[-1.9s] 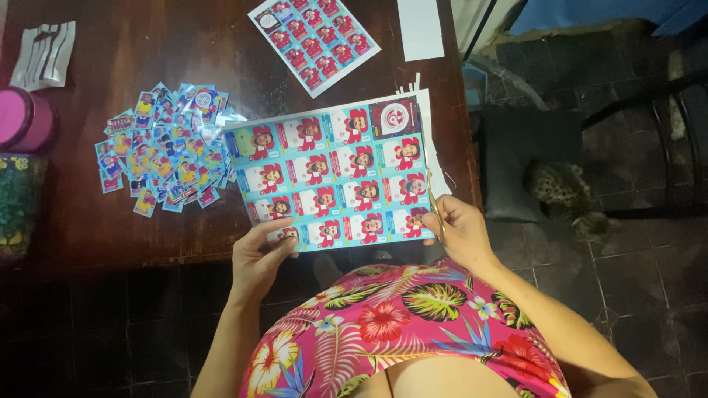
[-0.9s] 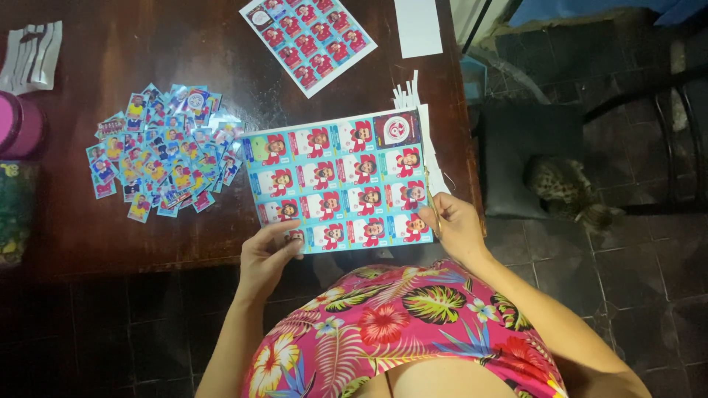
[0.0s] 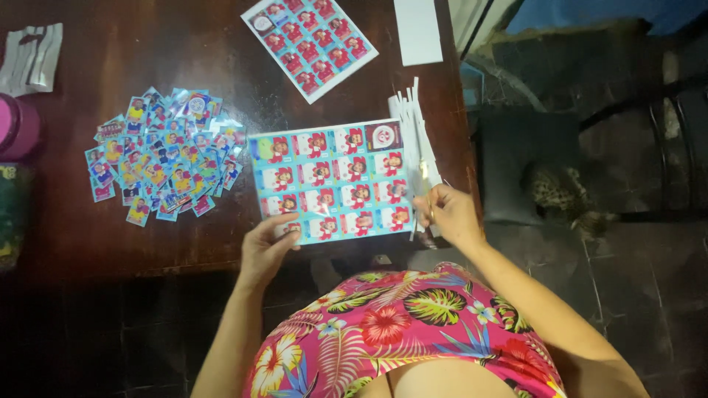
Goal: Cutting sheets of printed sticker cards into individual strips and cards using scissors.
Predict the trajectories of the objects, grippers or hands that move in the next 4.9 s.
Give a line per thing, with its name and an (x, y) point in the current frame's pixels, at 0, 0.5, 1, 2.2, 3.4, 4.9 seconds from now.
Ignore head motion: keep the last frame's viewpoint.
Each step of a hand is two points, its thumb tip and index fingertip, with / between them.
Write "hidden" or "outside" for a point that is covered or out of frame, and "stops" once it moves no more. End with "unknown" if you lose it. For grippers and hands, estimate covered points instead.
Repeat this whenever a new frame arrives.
large sticker sheet of players in white shirts: (332, 185) (307, 152) (261, 107) (254, 110) (249, 110) (300, 134)
gold-handled scissors: (425, 177) (368, 101) (409, 92) (397, 203) (395, 199) (405, 209)
left hand: (296, 234)/(295, 217) (222, 199)/(230, 183) (262, 190)/(245, 168) (258, 189)/(234, 164) (254, 194)/(229, 169) (289, 224)/(277, 198)
right hand: (417, 199)/(429, 210) (376, 154)/(387, 136) (401, 153)/(407, 150) (407, 252)/(403, 244) (400, 245)/(410, 247) (402, 243)/(412, 249)

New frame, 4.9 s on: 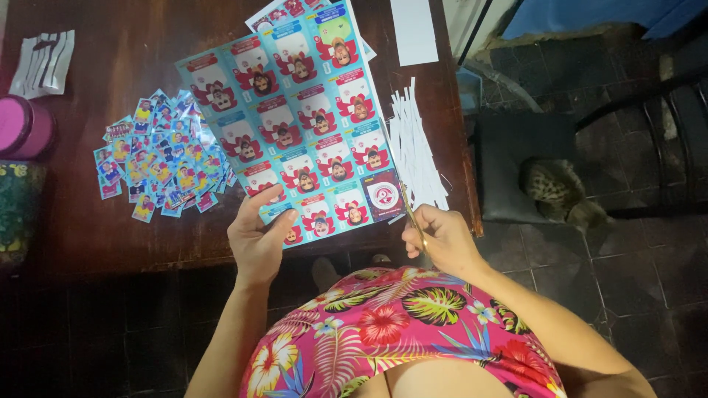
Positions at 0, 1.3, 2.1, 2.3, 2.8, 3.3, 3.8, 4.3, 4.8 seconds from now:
large sticker sheet of players in white shirts: (301, 127) (323, 155) (331, 160) (343, 169) (347, 172) (346, 173) (349, 177) (356, 183) (359, 186)
gold-handled scissors: (406, 199) (410, 190) (414, 188) (422, 187) (425, 183) (423, 184) (425, 188) stops
left hand: (293, 215)/(281, 190) (304, 229)/(297, 206) (308, 233)/(302, 209) (314, 236)/(310, 212) (317, 237)/(313, 214) (315, 237)/(312, 214) (319, 240)/(317, 218) (324, 242)/(322, 221) (327, 243)/(325, 221)
right hand: (404, 232)/(415, 239) (404, 222)/(409, 227) (409, 220)/(418, 226) (418, 212)/(420, 218) (418, 207)/(417, 211) (412, 207)/(421, 216) (413, 206)/(424, 216) stops

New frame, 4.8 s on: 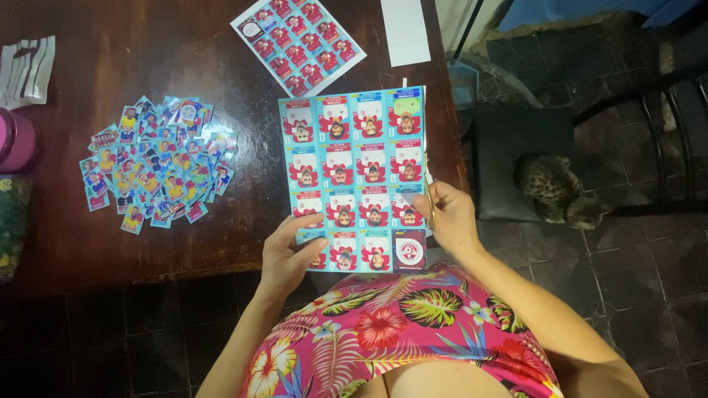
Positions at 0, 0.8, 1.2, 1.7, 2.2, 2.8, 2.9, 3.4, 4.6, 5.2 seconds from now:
large sticker sheet of players in white shirts: (356, 184) (290, 220) (284, 221) (248, 159) (206, 102) (218, 108) (219, 108) (220, 108) (215, 108) (213, 108)
gold-handled scissors: (427, 184) (333, 168) (312, 191) (325, 104) (350, 202) (325, 185) (325, 183) (323, 183) (328, 181) (329, 181)
left hand: (325, 242)/(323, 220) (235, 220)/(256, 198) (212, 198)/(210, 187) (261, 231)/(244, 208) (230, 177)/(201, 148) (236, 176)/(207, 148) (237, 177)/(205, 148) stops
right hand: (414, 200)/(425, 212) (350, 200)/(353, 166) (332, 204)/(328, 187) (317, 155)/(334, 144) (364, 238)/(370, 233) (330, 219)/(342, 220) (331, 219)/(343, 219) (328, 219)/(344, 219) (337, 222)/(351, 221) (340, 222)/(351, 221)

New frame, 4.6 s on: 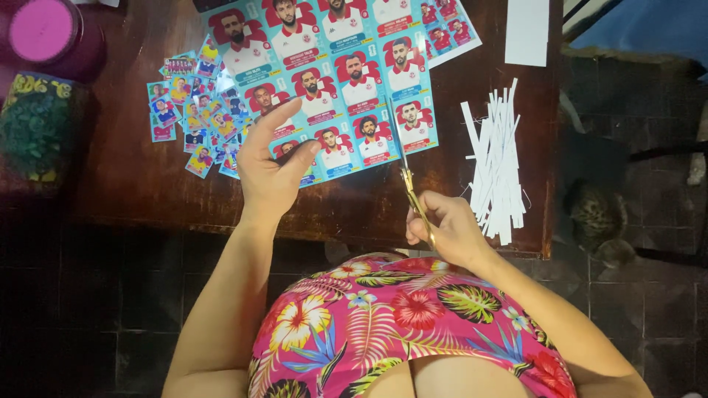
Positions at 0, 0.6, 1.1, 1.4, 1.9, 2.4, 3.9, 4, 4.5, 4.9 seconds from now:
large sticker sheet of players in white shirts: (326, 60) (323, 59) (325, 63) (326, 76) (345, 103) (344, 99) (351, 127) stops
left hand: (320, 146)/(296, 103) (316, 146)/(294, 104) (320, 152)/(301, 112) (314, 160)/(299, 123) (332, 185)/(321, 144) (335, 184)/(315, 139) (336, 209)/(324, 164) stops
right hand: (408, 226)/(414, 225) (404, 223)/(414, 225) (407, 224)/(412, 230) (419, 226)/(414, 230) (405, 220)/(405, 225) (402, 221)/(412, 228) (400, 208)/(401, 211) (401, 209)/(400, 211) (393, 211)/(409, 216) (391, 211)/(409, 218)

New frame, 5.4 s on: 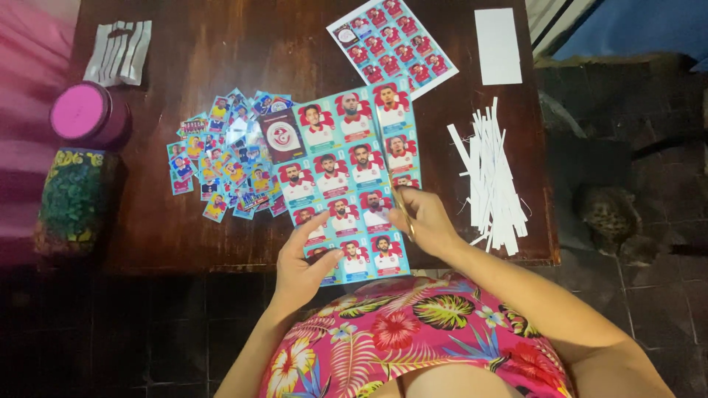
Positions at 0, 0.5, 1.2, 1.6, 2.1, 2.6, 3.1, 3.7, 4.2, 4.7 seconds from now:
large sticker sheet of players in white shirts: (347, 182) (351, 185) (344, 190) (343, 184) (335, 176) (262, 104) (306, 109) (311, 116) stops
gold-handled scissors: (395, 190) (393, 189) (392, 188) (385, 178) (371, 165) (397, 212) (407, 226) (405, 226) (406, 227) (410, 223)
left hand: (338, 254)/(326, 217) (340, 254)/(329, 217) (340, 252)/(331, 217) (341, 235)/(334, 203) (337, 220)/(329, 191) (290, 170)/(261, 133) (334, 189)/(300, 139) (338, 194)/(303, 145) (341, 194)/(306, 146) (342, 196)/(309, 149)
right hand: (386, 216)/(396, 220) (384, 209)/(399, 217) (381, 205)/(397, 215) (375, 189)/(384, 199) (361, 176)/(373, 186) (406, 243)/(417, 243) (431, 277)/(423, 273) (432, 285)/(422, 276) (429, 287)/(424, 272) (417, 277)/(430, 272)

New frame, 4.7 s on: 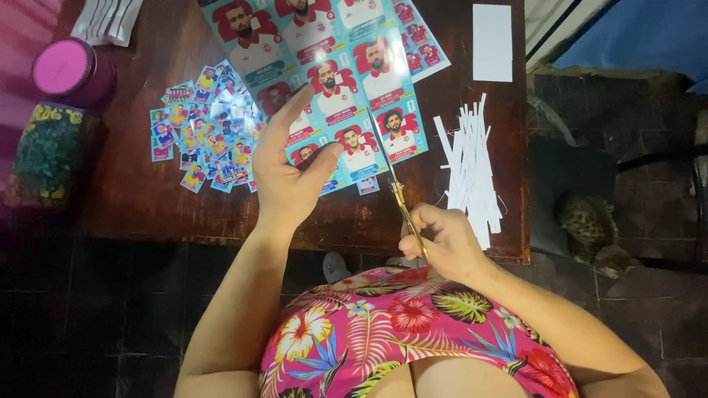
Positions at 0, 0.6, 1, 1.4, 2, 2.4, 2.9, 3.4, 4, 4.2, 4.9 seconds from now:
large sticker sheet of players in white shirts: (319, 60) (321, 69) (336, 95) (349, 110) (352, 111) (355, 115) (351, 136) (359, 151) stops
gold-handled scissors: (398, 191) (397, 195) (398, 199) (401, 206) (404, 210) (404, 206) (397, 193) (402, 196) (402, 196) (402, 196) (401, 205)
left hand: (336, 148)/(309, 92) (336, 156)/(307, 103) (347, 178)/(324, 125) (357, 195)/(338, 142) (360, 195)/(341, 143) (358, 196)/(335, 140) (324, 179)/(309, 132) (336, 195)/(323, 148) stops
right hand: (399, 243)/(412, 240) (401, 248)/(416, 246) (409, 248)/(405, 244) (394, 244)/(402, 238) (394, 241)/(411, 243) (396, 243)/(413, 244) (412, 243)/(404, 240) (402, 234)/(400, 227) (398, 237)/(409, 235) stops

